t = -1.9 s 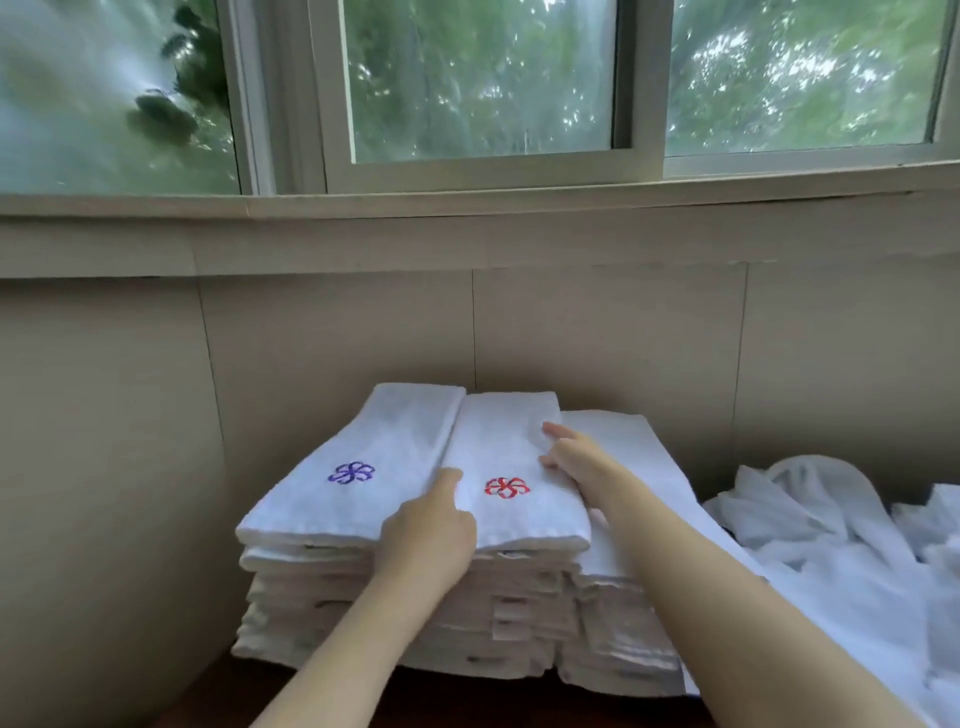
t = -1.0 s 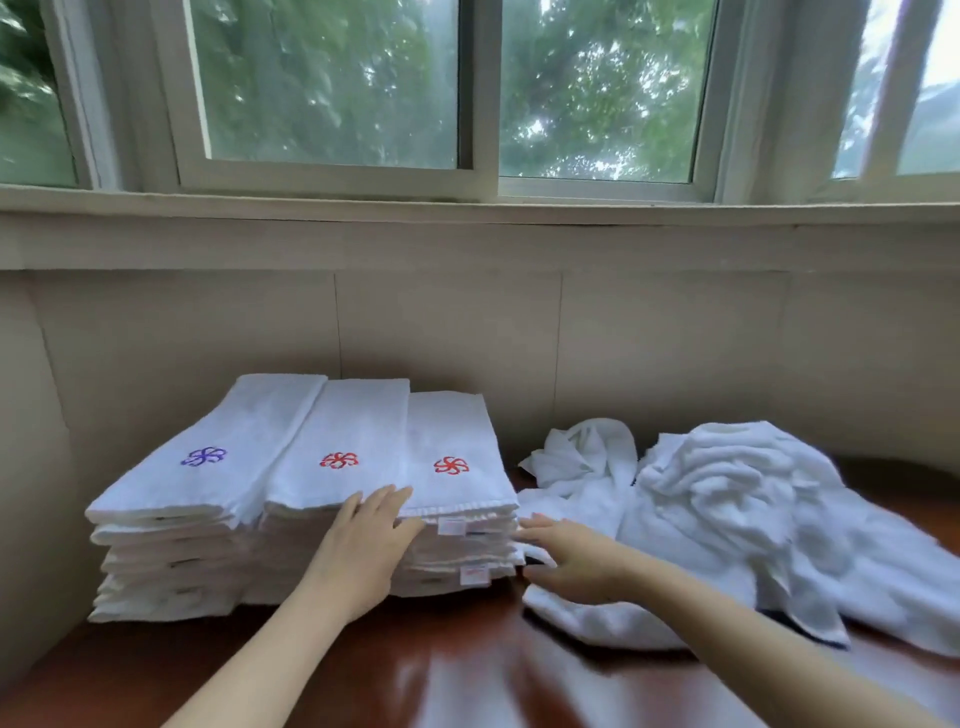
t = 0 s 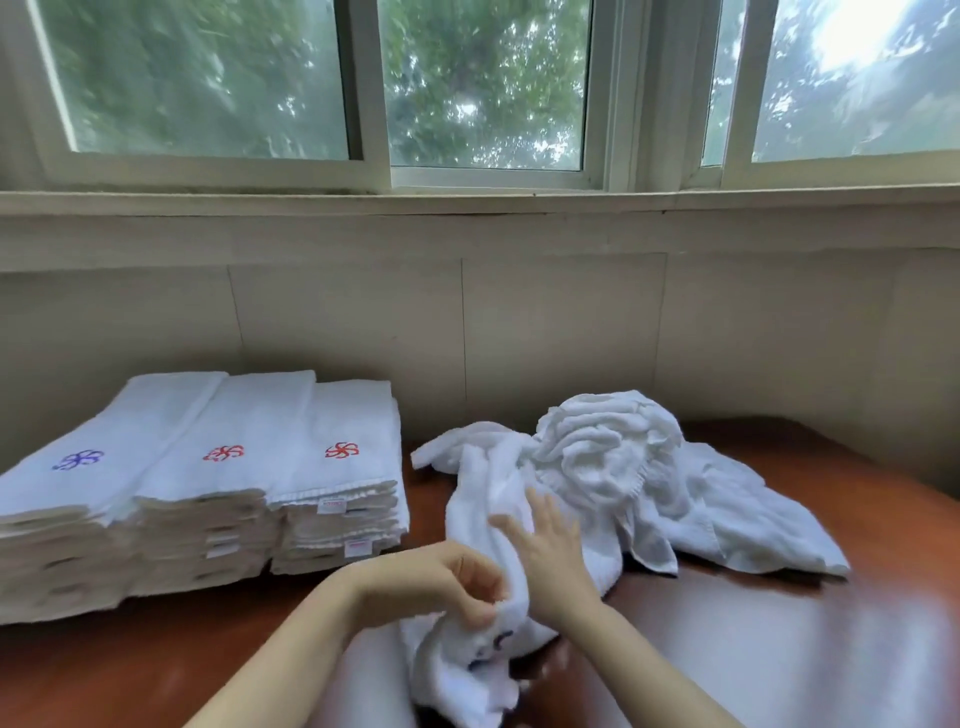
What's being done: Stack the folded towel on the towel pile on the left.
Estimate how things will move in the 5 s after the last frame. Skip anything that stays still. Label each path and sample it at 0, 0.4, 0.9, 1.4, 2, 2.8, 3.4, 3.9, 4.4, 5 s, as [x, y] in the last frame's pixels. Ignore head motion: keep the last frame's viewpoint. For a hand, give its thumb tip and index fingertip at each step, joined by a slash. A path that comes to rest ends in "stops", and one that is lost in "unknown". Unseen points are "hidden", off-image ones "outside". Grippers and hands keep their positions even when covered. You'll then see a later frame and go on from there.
white towel with red flower logo: [483, 555] [416, 727] outside outside [537, 598] [450, 701] outside outside outside [317, 510]
left hand: [495, 622]/[498, 621] [232, 688]/[246, 682] outside outside [578, 580]/[585, 564] [408, 676]/[384, 638] [400, 705]/[379, 650] outside/[271, 658] [296, 686]/[240, 721] outside
right hand: [502, 562]/[495, 513] outside outside [643, 727]/[616, 705] [619, 574]/[608, 561] outside/[543, 702] outside/[486, 712] [508, 704]/[502, 673] [509, 698]/[495, 693] [606, 369]/[601, 355]

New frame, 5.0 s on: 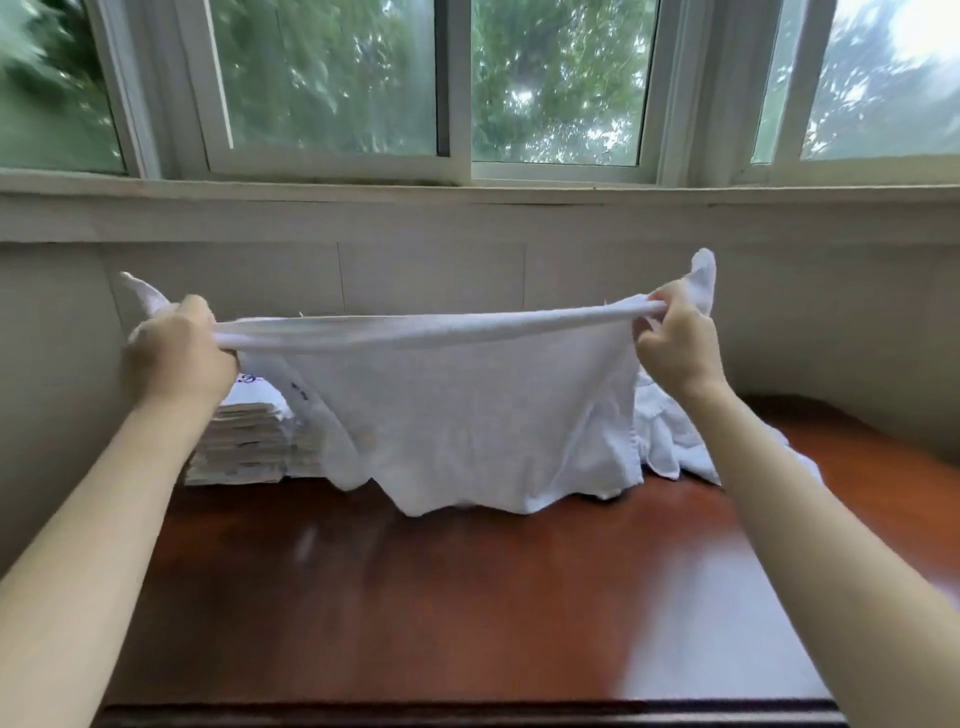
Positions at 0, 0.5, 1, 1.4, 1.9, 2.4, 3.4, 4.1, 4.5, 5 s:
white towel with red flower logo: [442, 405] [451, 586] [455, 627] [430, 623] [431, 616] [417, 608] [441, 625] [460, 608] [476, 608] [460, 613]
left hand: [202, 349]/[199, 330] [359, 597]/[350, 561] [350, 596]/[329, 555] [266, 551]/[229, 562] [239, 525]/[243, 527] [215, 514]/[231, 502] [137, 637]/[161, 612] [608, 562]/[612, 537] [607, 580]/[655, 562] [575, 554]/[561, 517]
right hand: [650, 314]/[647, 306] [596, 576]/[605, 560] [562, 582]/[566, 566] [534, 528]/[552, 523] [542, 499]/[553, 499] [555, 470]/[560, 462] [601, 553]/[589, 536] [695, 531]/[692, 516] [693, 501]/[686, 507] [700, 531]/[699, 505]

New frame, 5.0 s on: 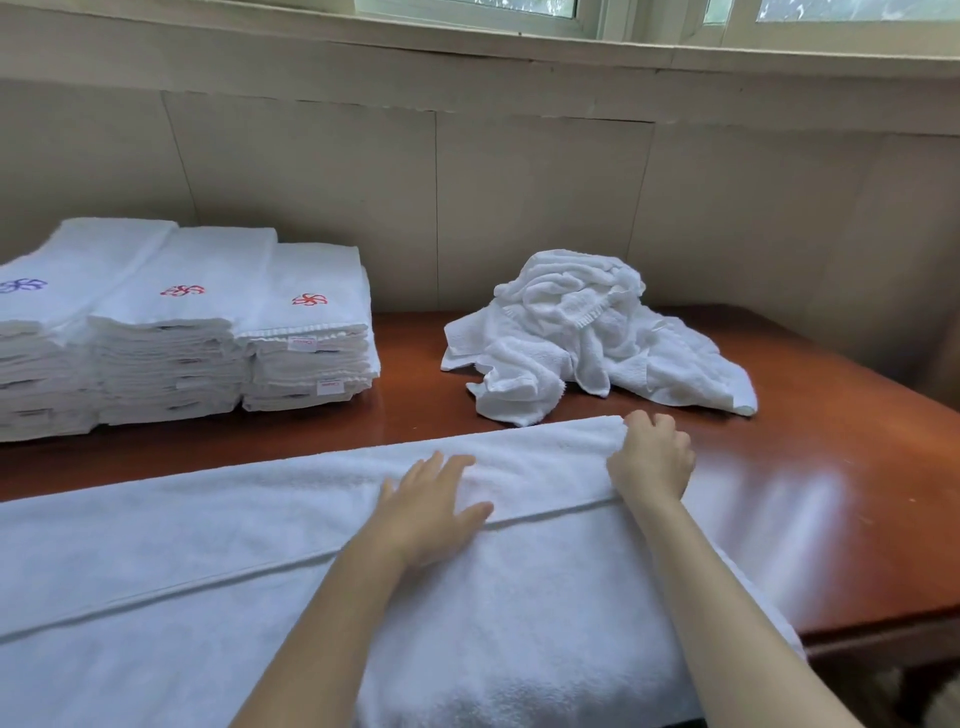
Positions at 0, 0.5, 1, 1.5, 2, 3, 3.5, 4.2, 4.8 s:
white towel with red flower logo: [345, 578] [390, 578] [369, 561] [341, 575] [343, 576] [300, 491] [335, 494] [356, 535] [376, 533]
left hand: [486, 496]/[473, 451] [362, 494]/[320, 462] [321, 459]/[300, 432] outside/[103, 650] outside outside [277, 451]/[282, 442] [335, 496]/[328, 458] [357, 482]/[349, 458]
right hand: [631, 454]/[630, 425] [471, 465]/[487, 435] [496, 431]/[506, 421] outside/[105, 668] [244, 656]/[203, 630] [399, 416]/[413, 426] [536, 448]/[527, 450] [704, 489]/[702, 470] [491, 474]/[512, 449]

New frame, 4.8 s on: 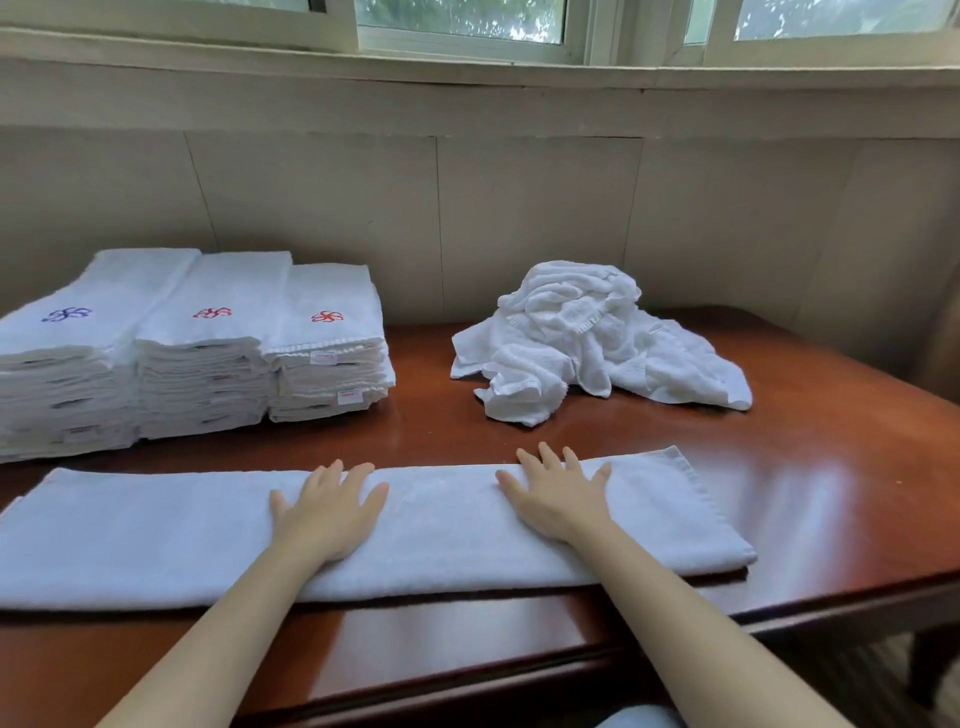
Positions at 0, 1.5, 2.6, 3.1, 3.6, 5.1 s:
white towel with red flower logo: [398, 530] [485, 520] [526, 515] [507, 487] [488, 479] [319, 292]
left hand: [379, 482]/[370, 461] [351, 500]/[363, 449] [408, 505]/[380, 477] [389, 465]/[315, 432] [388, 487]/[353, 493] [287, 311]/[279, 317]
right hand: [502, 471]/[521, 448] [433, 425]/[411, 468] [679, 483]/[690, 484] [556, 461]/[563, 451] [550, 452]/[563, 430] [350, 309]/[360, 299]

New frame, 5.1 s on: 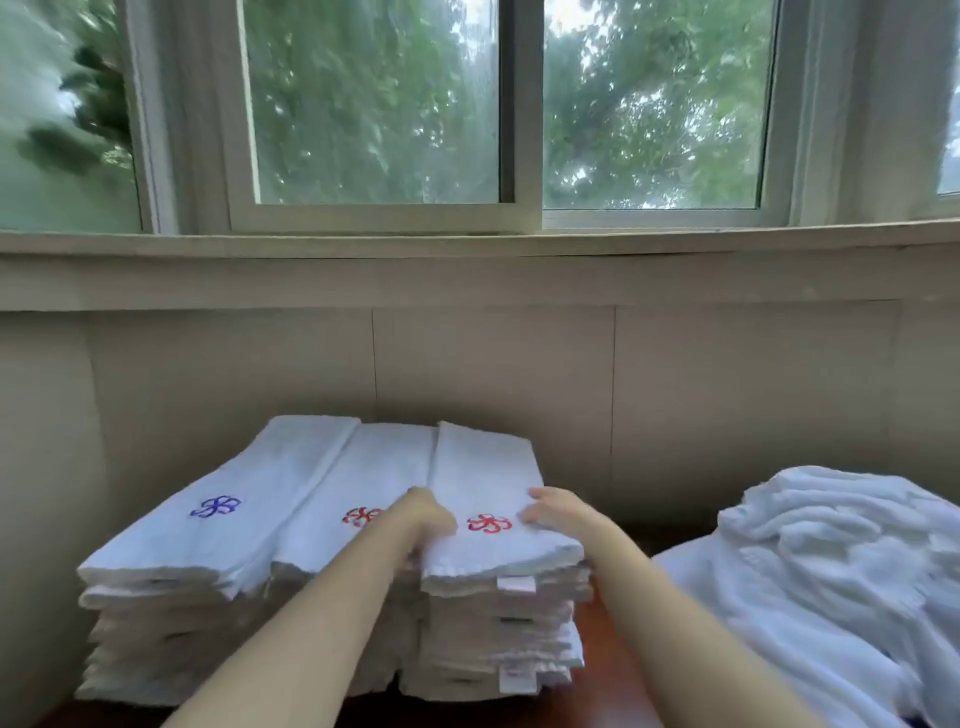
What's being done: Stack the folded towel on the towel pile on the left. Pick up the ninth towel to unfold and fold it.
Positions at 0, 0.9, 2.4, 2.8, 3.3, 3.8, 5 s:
white towel with red flower logo: [487, 500] [488, 512] [505, 514] stops
white towel with red flower logo: [847, 533] [847, 533] [847, 533] [859, 559] outside outside hidden
crumpled white towel: [765, 630] hidden outside outside outside [896, 722] [896, 722]
left hand: [446, 523]/[435, 528] [459, 522]/[432, 492] outside outside outside outside [430, 449]/[444, 435]
right hand: [518, 517]/[527, 497] [442, 459]/[442, 440] outside [928, 638]/[959, 658] outside outside [519, 463]/[522, 445]

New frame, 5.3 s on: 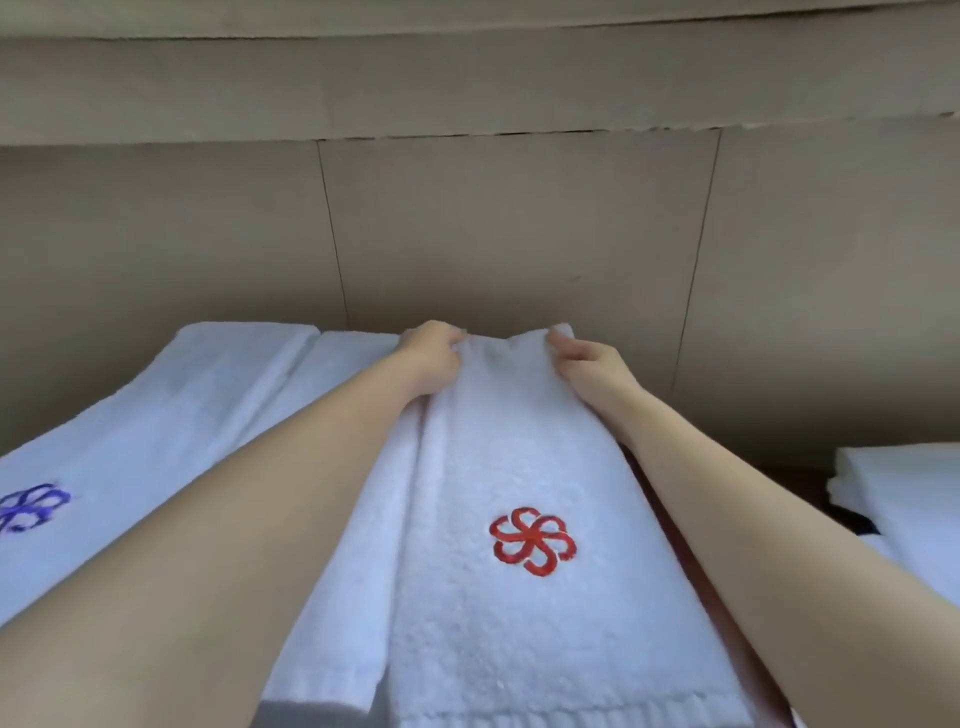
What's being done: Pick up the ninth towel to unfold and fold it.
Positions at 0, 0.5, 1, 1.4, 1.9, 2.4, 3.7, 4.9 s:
white towel with red flower logo: [528, 495] [525, 474] [545, 516] stops
left hand: [452, 350]/[464, 337] [533, 436]/[502, 411] outside unknown
right hand: [555, 355]/[537, 339] [539, 410]/[545, 386] outside unknown

